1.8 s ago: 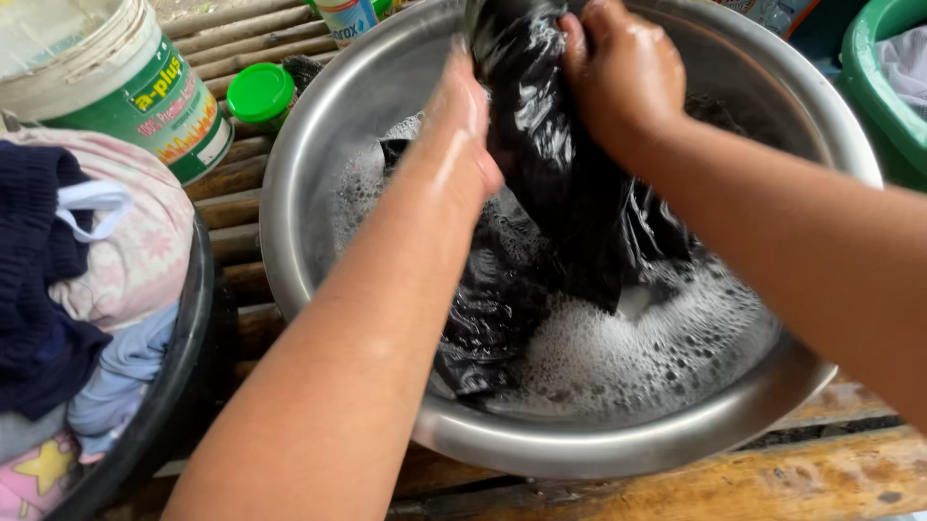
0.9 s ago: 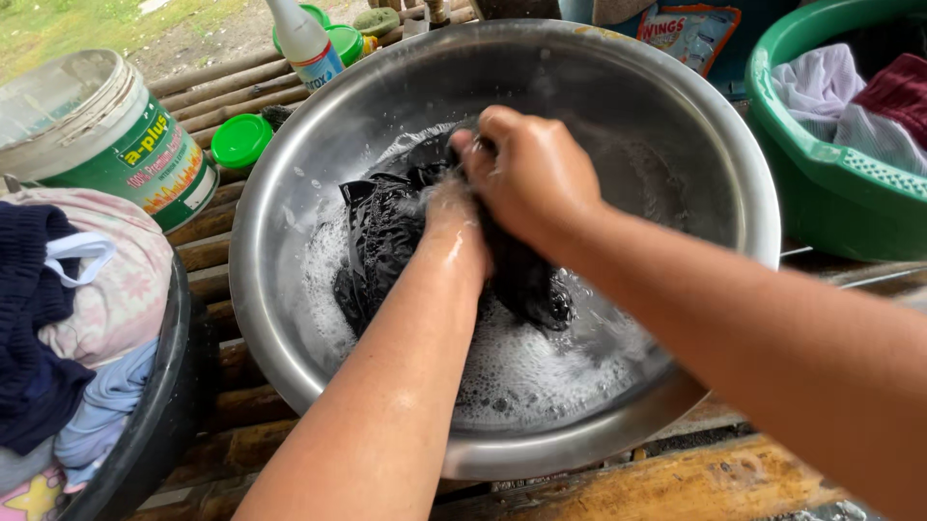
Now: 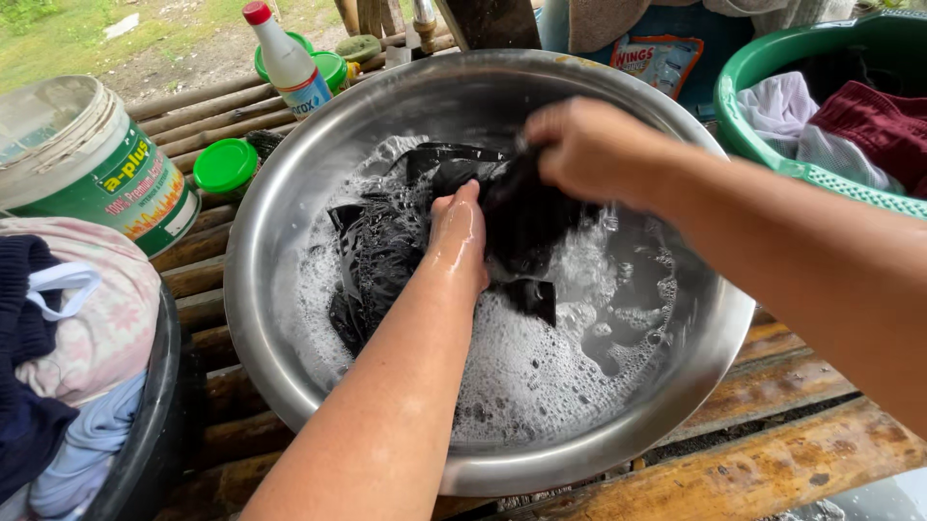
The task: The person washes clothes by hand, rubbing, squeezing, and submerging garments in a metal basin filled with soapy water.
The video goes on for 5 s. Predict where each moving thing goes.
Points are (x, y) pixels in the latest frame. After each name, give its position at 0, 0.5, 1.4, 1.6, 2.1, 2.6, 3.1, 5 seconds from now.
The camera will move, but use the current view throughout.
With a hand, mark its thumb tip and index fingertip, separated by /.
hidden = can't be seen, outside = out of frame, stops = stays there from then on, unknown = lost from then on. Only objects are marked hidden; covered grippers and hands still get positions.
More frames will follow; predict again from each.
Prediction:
black wet garment: (524, 210) (508, 256) (541, 228) (532, 164) (524, 238) (523, 249) (524, 272) (523, 196)
left hand: (472, 182)/(465, 192) (454, 178)/(490, 167) (508, 264)/(518, 218) (487, 175)/(491, 177) (440, 102)/(447, 144) (469, 163)/(442, 163) (483, 203)/(458, 197) (426, 82)/(444, 102)
right hand: (554, 174)/(526, 153) (464, 151)/(486, 173) (571, 241)/(560, 227) (574, 74)/(562, 84) (504, 103)/(522, 92) (562, 129)/(566, 116) (523, 173)/(535, 165) unknown

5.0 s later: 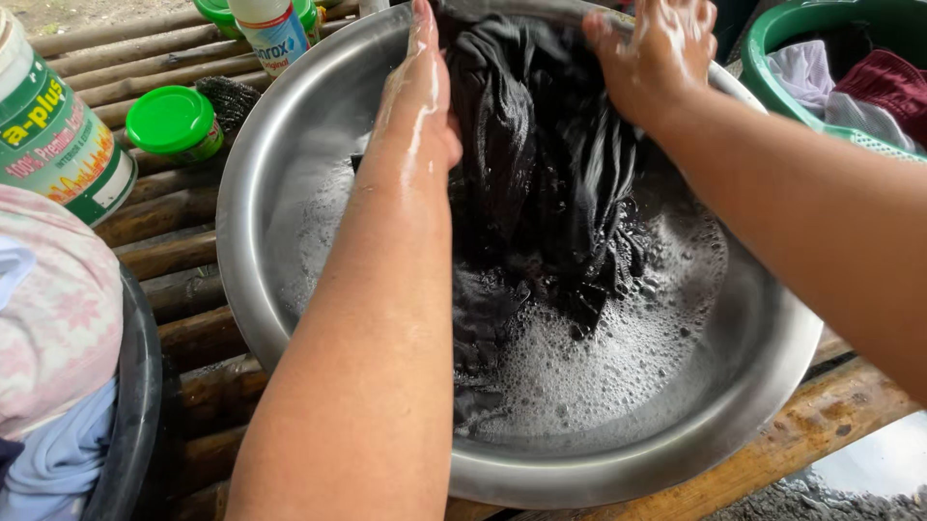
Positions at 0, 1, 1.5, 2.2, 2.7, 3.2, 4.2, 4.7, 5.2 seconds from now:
black wet garment: (539, 159) (556, 147) (519, 182) (551, 183) (544, 210) (567, 221) (535, 148) (521, 210) (524, 232)
left hand: (438, 23)/(444, 52) (456, 12)/(445, 46) (489, 150)/(439, 135) (490, 56)/(498, 75) (507, 170)/(490, 168) (494, 141)/(444, 120) (481, 55)/(461, 55) (511, 158)/(470, 134) (463, 105)/(491, 122)

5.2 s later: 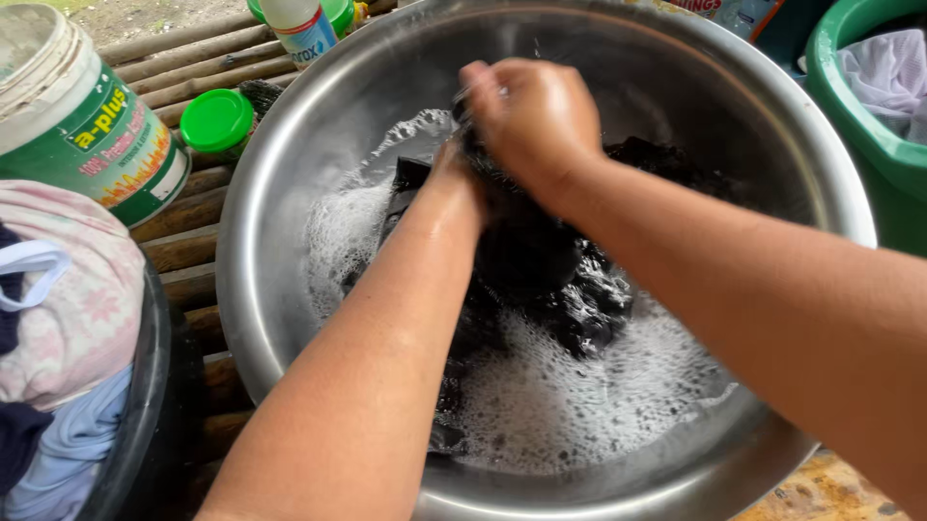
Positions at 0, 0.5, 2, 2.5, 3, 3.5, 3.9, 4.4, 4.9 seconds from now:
black wet garment: (529, 239) (537, 250) (539, 229) (538, 165) (534, 149) (537, 149) (530, 141) (519, 153) (529, 150)
left hand: (475, 103)/(511, 119) (534, 150)/(461, 117) (479, 135)/(469, 177) (495, 19)/(425, 3) (570, 308)/(548, 178) (567, 303)/(545, 185) (519, 259)/(545, 158) (518, 271)/(550, 203) (546, 296)/(557, 221)
right hand: (471, 63)/(491, 94) (524, 163)/(530, 97) (531, 103)/(534, 133) (635, 85)/(667, 85) (623, 294)/(561, 177) (638, 255)/(574, 198) (622, 223)/(545, 149) (615, 224)/(541, 147) (598, 208)/(539, 160)

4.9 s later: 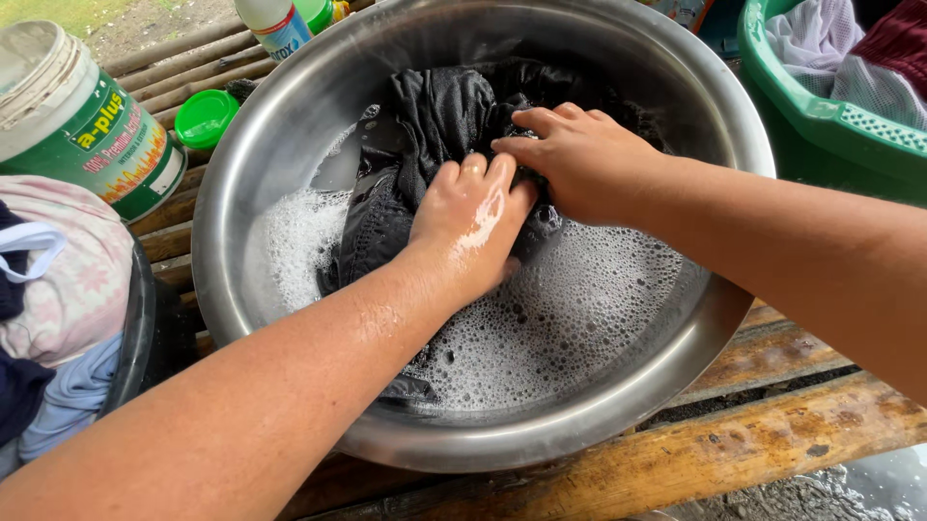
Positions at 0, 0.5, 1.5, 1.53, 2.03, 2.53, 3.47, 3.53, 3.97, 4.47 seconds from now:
black wet garment: (485, 127) (465, 128) (465, 128) (465, 128) (487, 124) (496, 70) (541, 171) (539, 180) (572, 109) (483, 49)
left hand: (508, 262)/(513, 191) (454, 119)/(469, 81) (478, 238)/(470, 187) (495, 265)/(478, 202) (421, 21)/(427, 47) outside (475, 241)/(496, 192) (460, 227)/(480, 185) (398, 272)/(425, 182) outside
right hand: (553, 178)/(495, 136) (519, 170)/(380, 140) (566, 137)/(477, 72) (564, 144)/(477, 82) (543, 138)/(518, 74) outside/(635, 2) (658, 210)/(588, 186) (679, 196)/(634, 179) outside outside

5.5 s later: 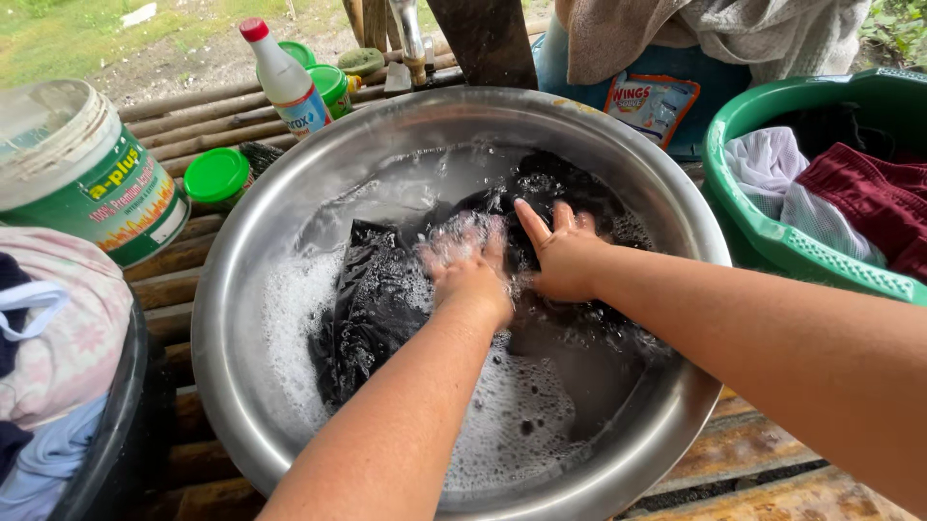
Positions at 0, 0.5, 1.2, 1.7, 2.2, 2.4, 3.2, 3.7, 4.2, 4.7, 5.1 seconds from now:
black wet garment: (529, 239) (558, 216) (497, 82) (471, 113) (463, 93) (471, 118) (457, 100) (598, 111) (528, 182) (654, 106) (842, 120)
left hand: (485, 308)/(497, 219) (510, 306)/(475, 184) (430, 68)/(407, 61) (400, 165)/(423, 148) (252, 83)/(378, 51) (324, 9)/outside (262, 42)/(301, 51) (607, 172)/(562, 46) (608, 309)/(601, 295) (703, 264)/(701, 266) (786, 184)/(770, 105)
right hand: (522, 282)/(520, 196) (575, 127)/(557, 131) (642, 38)/(577, 90) outside outside (541, 47)/(496, 92) (611, 41)/(493, 47) outside/(507, 15) (442, 144)/(461, 143) (635, 32)/(631, 37) outside

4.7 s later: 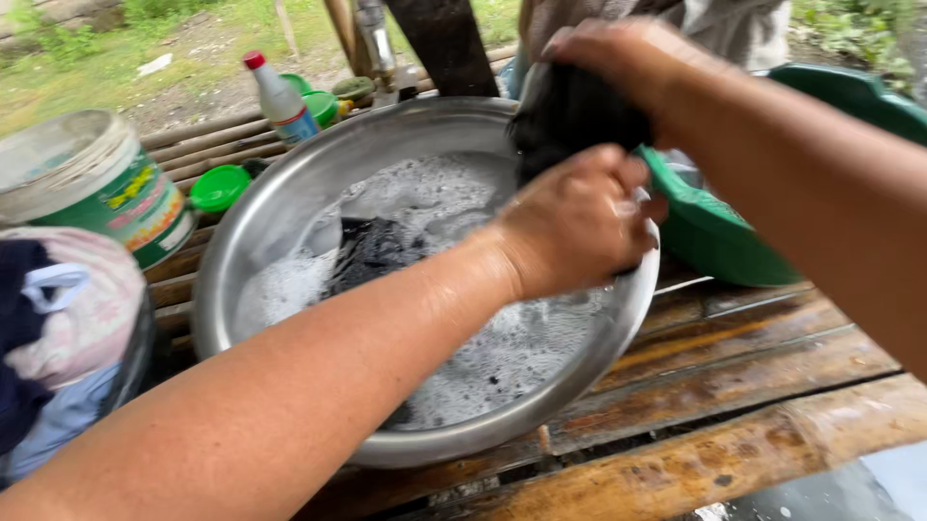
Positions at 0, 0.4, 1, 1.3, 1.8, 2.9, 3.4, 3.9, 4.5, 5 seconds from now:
black wet garment: (579, 116) (746, 123) (707, 147) stops
black wet shorts: (377, 260) (377, 260) (377, 260) (377, 260) (377, 286) (348, 234) (316, 240) (329, 186) (356, 292) (346, 298)
left hand: (630, 241)/(629, 244) (709, 178)/(690, 114) (591, 201)/(578, 142) (371, 241)/(340, 211) (362, 205)/(399, 242) (403, 194)/(362, 189) (378, 168)/(385, 182) (320, 119)/(286, 76) (394, 296)/(405, 294) (344, 183)/(395, 204)
right hand: (556, 59)/(562, 64) outside (650, 85)/(668, 77) (486, 203)/(499, 204) (412, 199)/(427, 209) (445, 201)/(497, 153) (357, 163)/(393, 173) (514, 110)/(533, 98) (503, 282)/(509, 268) (361, 195)/(386, 196)

